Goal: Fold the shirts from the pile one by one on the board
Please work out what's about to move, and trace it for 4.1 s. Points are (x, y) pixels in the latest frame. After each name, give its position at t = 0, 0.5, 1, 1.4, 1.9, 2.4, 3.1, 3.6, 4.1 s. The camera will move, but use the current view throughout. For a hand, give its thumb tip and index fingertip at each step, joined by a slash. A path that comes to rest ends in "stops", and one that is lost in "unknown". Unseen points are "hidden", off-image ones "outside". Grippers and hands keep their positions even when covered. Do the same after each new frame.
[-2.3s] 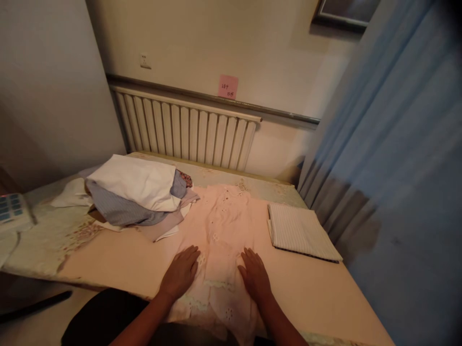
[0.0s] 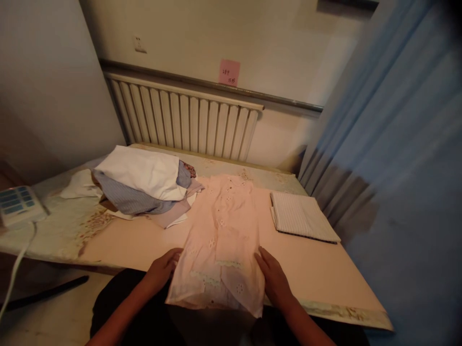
pink buttoned shirt: (224, 238) (224, 235) (223, 237) (223, 239) (223, 240) (223, 239) (223, 237) (227, 249) (228, 249)
left hand: (178, 259)/(183, 252) (184, 245)/(193, 241) (183, 252)/(188, 246) (169, 276)/(169, 279) (177, 279)/(176, 256) (185, 258)/(189, 251) (191, 243)/(203, 237) (187, 274)/(201, 262) unknown
right hand: (263, 270)/(256, 254) (258, 264)/(249, 258) (256, 265)/(248, 256) (256, 264)/(249, 255) (255, 264)/(249, 256) (255, 265)/(249, 255) (254, 265)/(247, 252) (260, 289)/(253, 269) (257, 294)/(250, 277)

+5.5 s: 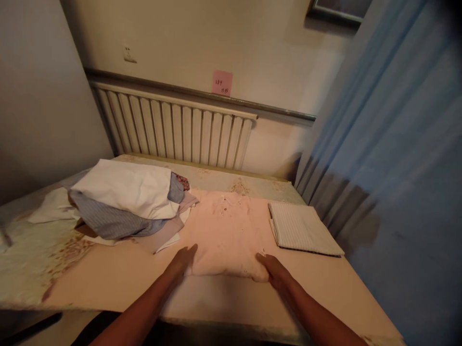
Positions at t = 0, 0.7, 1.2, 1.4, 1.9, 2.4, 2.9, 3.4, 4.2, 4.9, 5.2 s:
pink buttoned shirt: (227, 240) (231, 256) (232, 253) (232, 252) (231, 252) (229, 254) stops
right hand: (256, 253)/(252, 261) (275, 277)/(276, 284) (276, 277)/(271, 277) (276, 277)/(271, 276) (276, 277)/(271, 278) (275, 278)/(271, 278) (275, 280)/(271, 277) stops

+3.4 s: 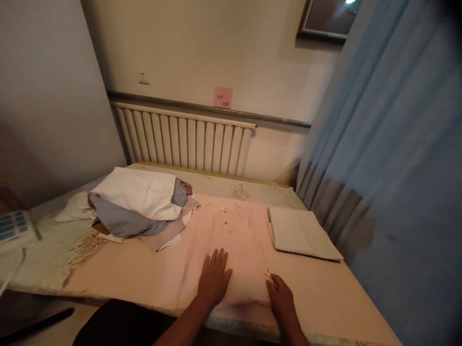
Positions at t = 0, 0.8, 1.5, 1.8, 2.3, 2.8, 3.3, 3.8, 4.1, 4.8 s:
left hand: (228, 270)/(228, 254) (205, 269)/(204, 254) stops
right hand: (269, 281)/(266, 278) (270, 282)/(267, 278) (269, 282)/(267, 278) (269, 282)/(266, 278) (269, 282)/(267, 277) (269, 282)/(267, 278) (270, 283)/(267, 278) (269, 282)/(267, 278) (269, 282)/(267, 278) (273, 277)/(273, 271)

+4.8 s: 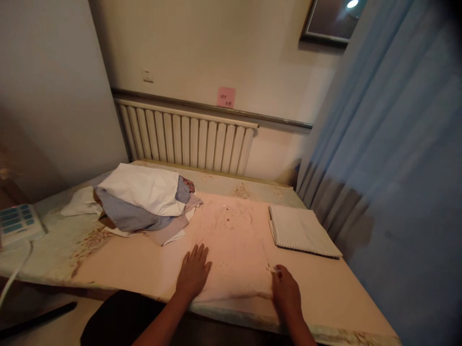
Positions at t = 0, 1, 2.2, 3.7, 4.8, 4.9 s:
left hand: (208, 262)/(208, 249) (190, 271)/(191, 262) (185, 285)/(187, 277) (216, 254)/(213, 241) stops
right hand: (275, 270)/(274, 266) (248, 267)/(246, 255) (248, 267)/(246, 255) (248, 266)/(246, 254) (244, 250)/(243, 240) (245, 250)/(245, 240)

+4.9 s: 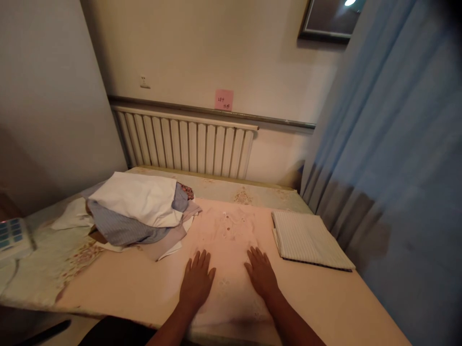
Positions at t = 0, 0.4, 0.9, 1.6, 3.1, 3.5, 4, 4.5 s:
left hand: (212, 269)/(210, 254) (212, 269)/(211, 255) (213, 269)/(211, 255) (212, 269)/(211, 255) (212, 268)/(211, 255) (212, 268)/(210, 255) (212, 269)/(210, 254) (209, 278)/(209, 263)
right hand: (247, 264)/(247, 252) (248, 263)/(249, 252) (249, 263)/(249, 252) (249, 262)/(249, 252) (250, 262)/(250, 252) (250, 262)/(250, 252) (252, 266)/(252, 255) (269, 305)/(266, 287)

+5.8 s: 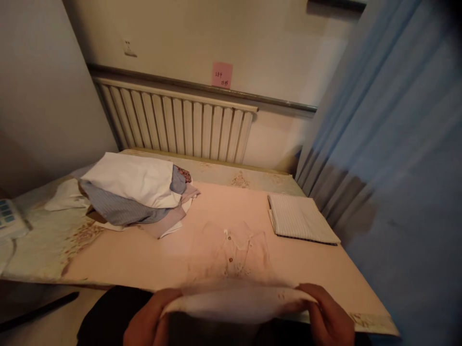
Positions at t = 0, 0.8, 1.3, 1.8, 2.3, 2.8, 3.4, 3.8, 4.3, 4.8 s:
pink buttoned shirt: (233, 281) (229, 251) (229, 251) (228, 252) (228, 251) (229, 250) (230, 250) (230, 250) (232, 252) (230, 256)
right hand: (309, 300)/(299, 289) (258, 228)/(257, 225) (260, 230)/(261, 224) (264, 246)/(264, 236) (269, 254)/(268, 244) (277, 267)/(277, 258) (275, 278)/(276, 262) (273, 279)/(273, 261) (284, 274)/(280, 265) (238, 257)/(236, 244)

